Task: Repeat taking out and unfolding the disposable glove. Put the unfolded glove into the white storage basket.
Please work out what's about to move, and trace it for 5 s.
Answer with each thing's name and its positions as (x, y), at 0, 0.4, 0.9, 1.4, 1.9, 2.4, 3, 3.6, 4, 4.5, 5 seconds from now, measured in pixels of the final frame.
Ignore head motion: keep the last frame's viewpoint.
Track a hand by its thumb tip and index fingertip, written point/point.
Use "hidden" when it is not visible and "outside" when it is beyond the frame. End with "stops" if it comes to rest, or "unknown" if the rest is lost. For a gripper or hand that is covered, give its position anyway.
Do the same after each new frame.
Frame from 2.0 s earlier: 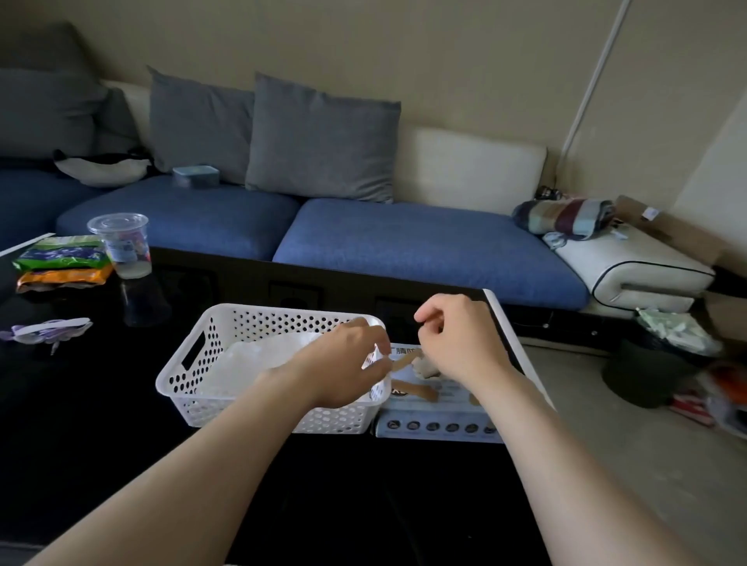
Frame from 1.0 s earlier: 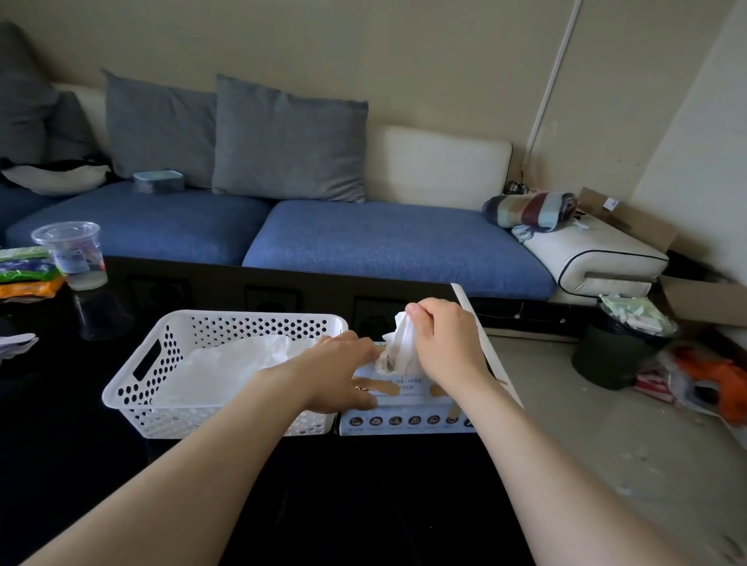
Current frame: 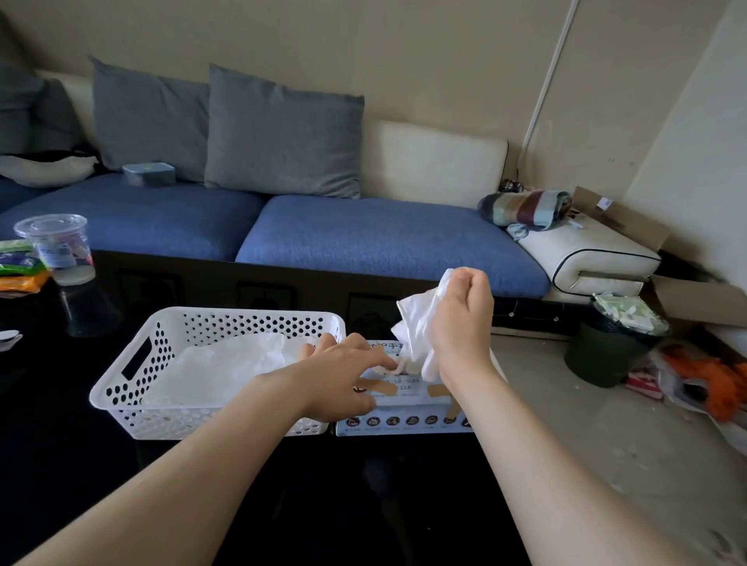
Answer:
white disposable glove: (420, 327) (423, 327) (373, 336) (357, 365) (355, 358) (371, 369) (291, 354) (242, 366) (234, 369) (237, 368) (249, 368)
left hand: (374, 396)/(399, 363) (384, 345)/(392, 351) (342, 285)/(346, 313) (330, 278)/(338, 308) (365, 293)/(349, 311) (343, 273)/(346, 296) (251, 299)/(242, 324) (175, 333)/(203, 342) (174, 363)/(187, 354) (210, 371)/(229, 344) (230, 363)/(240, 349)
right hand: (468, 271)/(448, 275) (469, 266)/(451, 272) (401, 285)/(384, 297) (381, 315)/(362, 316) (375, 340)/(351, 322) (397, 346)/(410, 345) (348, 321)/(335, 327) (298, 319)/(292, 322) (296, 337)/(278, 333) (234, 382)/(273, 361) (247, 370)/(278, 350)

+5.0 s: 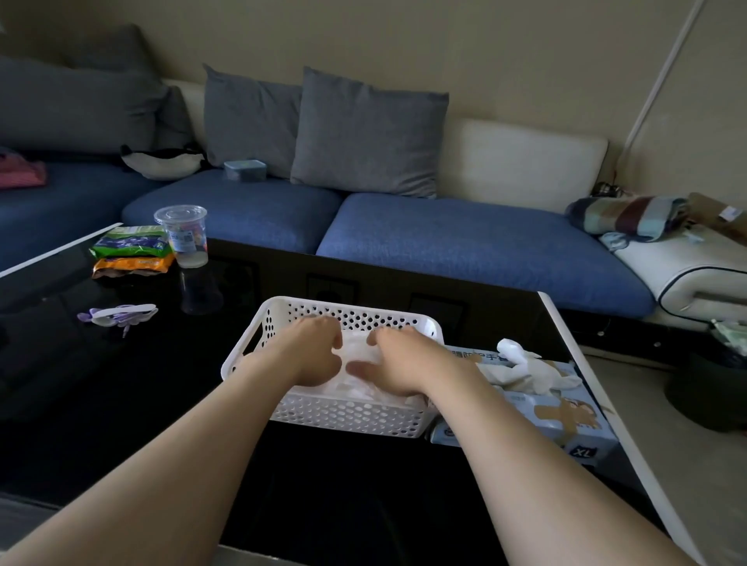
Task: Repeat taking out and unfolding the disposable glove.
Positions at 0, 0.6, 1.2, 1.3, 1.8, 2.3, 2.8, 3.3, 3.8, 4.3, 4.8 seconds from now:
white disposable glove: (354, 364) (314, 357) stops
white disposable glove: (525, 370) (482, 370) (495, 365) (495, 366) (493, 369) (493, 363) (491, 356) (471, 347) (460, 327) (466, 321) (457, 316)
left hand: (331, 356)/(339, 343) (448, 352)/(452, 350) (489, 377)/(488, 359) (495, 377)/(487, 367) (483, 360)/(482, 370) (495, 374)/(480, 358) (476, 342)/(482, 354) (451, 308)/(447, 333) (443, 277)/(444, 309) (435, 272)/(447, 300) (428, 271)/(441, 300)
right hand: (350, 365)/(374, 348) (508, 376)/(499, 349) (509, 341)/(500, 347) (506, 340)/(498, 347) (501, 330)/(529, 365) (502, 318)/(529, 351) (511, 337)/(500, 330) (521, 367)/(514, 356) (532, 379)/(524, 354) (537, 369)/(531, 358) (496, 355)/(517, 343)

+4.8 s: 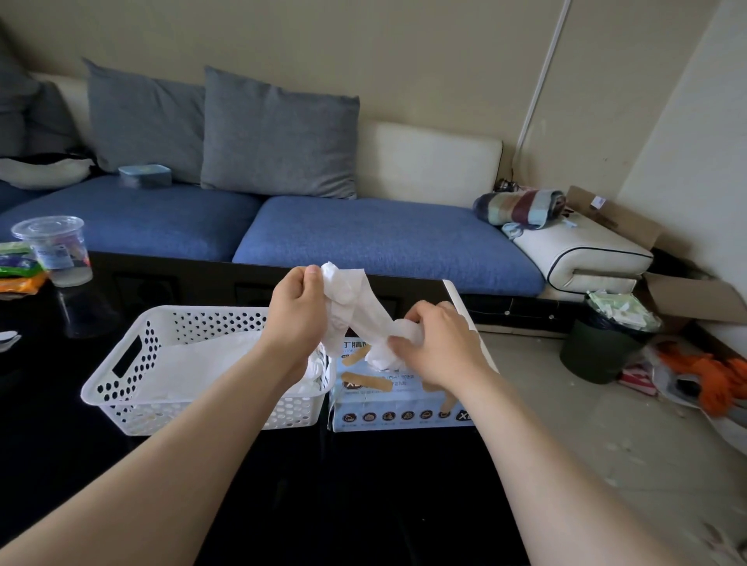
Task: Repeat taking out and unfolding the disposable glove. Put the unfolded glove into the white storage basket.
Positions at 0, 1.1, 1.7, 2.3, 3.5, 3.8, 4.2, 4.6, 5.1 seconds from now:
white disposable glove: (357, 308) (312, 356) (274, 328) (247, 315) (214, 344) (183, 353) (178, 354) (200, 357) (213, 366)
left hand: (310, 266)/(327, 293) (331, 296)/(300, 268) (348, 352)/(326, 307) (284, 270)/(284, 295) (210, 307)/(211, 335) (215, 338)/(189, 339) (159, 345)/(171, 320) (233, 382)/(220, 362) (280, 348)/(275, 354)
right hand: (384, 339)/(404, 326) (346, 316)/(340, 329) (341, 292)/(377, 274) (319, 318)/(327, 289) (296, 305)/(312, 327) (260, 310)/(273, 324) (270, 318)/(285, 312) (241, 392)/(248, 351) (324, 319)/(309, 315)

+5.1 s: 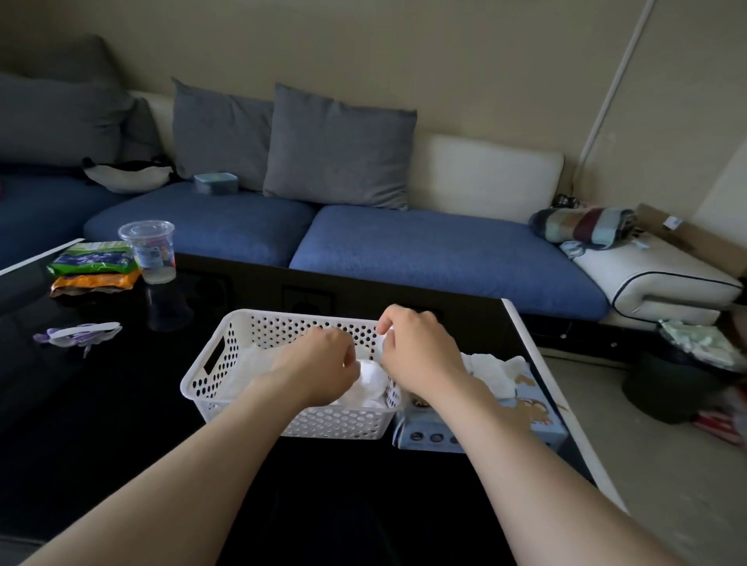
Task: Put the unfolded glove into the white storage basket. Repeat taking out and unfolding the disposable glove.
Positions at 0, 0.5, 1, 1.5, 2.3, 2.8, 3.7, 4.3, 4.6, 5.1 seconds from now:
white disposable glove: (493, 373) (466, 374) (467, 354) (481, 330) (458, 360) (455, 363) (371, 371) (299, 373) (288, 374) (302, 374)
left hand: (352, 360)/(348, 366) (420, 377)/(412, 355) (452, 388)/(438, 355) (441, 301)/(449, 310) (427, 298)/(428, 306) (425, 291)/(422, 295) (340, 323)/(353, 318) (291, 363)/(288, 344) (252, 366)/(268, 346) (301, 404)/(302, 363)
right hand: (397, 335)/(382, 330) (485, 375)/(478, 362) (492, 333)/(481, 325) (529, 293)/(510, 287) (479, 316)/(458, 341) (485, 340)/(498, 347) (395, 321)/(396, 329) (323, 329)/(340, 337) (334, 340)/(341, 330) (314, 405)/(324, 365)

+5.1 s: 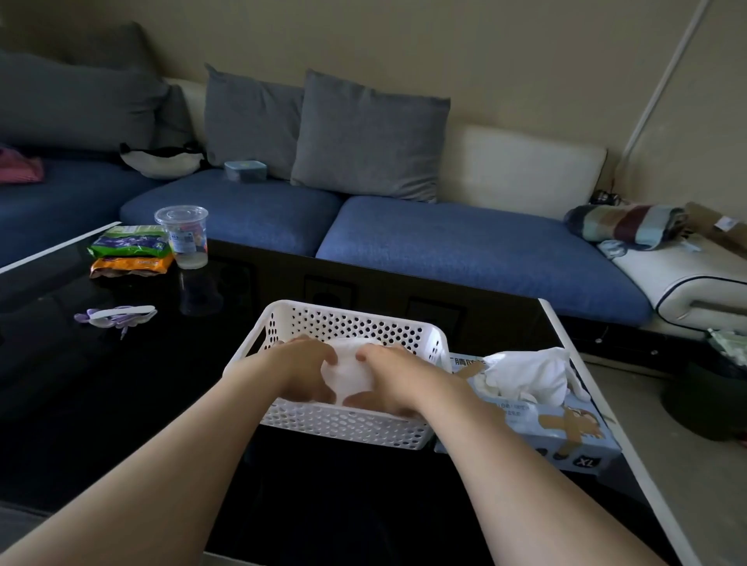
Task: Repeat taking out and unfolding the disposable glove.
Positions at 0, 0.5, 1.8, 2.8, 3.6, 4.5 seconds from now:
white disposable glove: (347, 371) (415, 402) stops
white disposable glove: (528, 373) (528, 373) (528, 344) (524, 336) (440, 358) (466, 370)
left hand: (333, 399)/(334, 356) (411, 345)/(420, 340) (509, 359)/(507, 353) (490, 321)/(512, 344) (463, 289)/(448, 321) (447, 287)/(445, 318)
right hand: (347, 400)/(357, 360) (479, 350)/(465, 323) (595, 310)/(593, 336) (584, 307)/(571, 301) (479, 341)/(461, 355) (503, 344)/(528, 340)

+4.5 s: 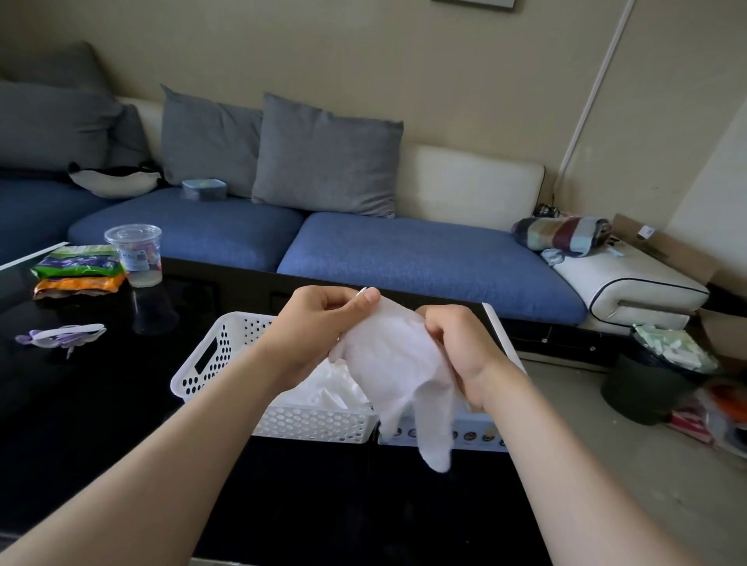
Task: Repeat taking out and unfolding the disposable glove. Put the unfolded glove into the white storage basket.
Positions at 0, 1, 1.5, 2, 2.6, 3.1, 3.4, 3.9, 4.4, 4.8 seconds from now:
white disposable glove: (397, 364) (312, 379) (287, 376) (294, 376) (301, 377) (282, 373) stops
white disposable glove: hidden (470, 379) (470, 379) (470, 379) (470, 379) (470, 379) (427, 366) (429, 359) (443, 322) (433, 342)
left hand: (373, 291)/(376, 318) (282, 320)/(274, 323) (231, 348)/(259, 335) (261, 346)/(285, 330) (289, 390)/(283, 366) (334, 339)/(329, 347) (400, 356)/(403, 359) (429, 361)/(428, 350) (427, 331)/(427, 343) (434, 310)/(430, 315)
right hand: (424, 337)/(444, 333) (363, 345)/(359, 350) (336, 341)/(323, 334) (338, 337)/(324, 327) (323, 411)/(322, 367) (367, 335)/(357, 331) (438, 369)/(442, 329) (459, 340)/(449, 340) (495, 295)/(475, 303) (468, 313)/(444, 320)

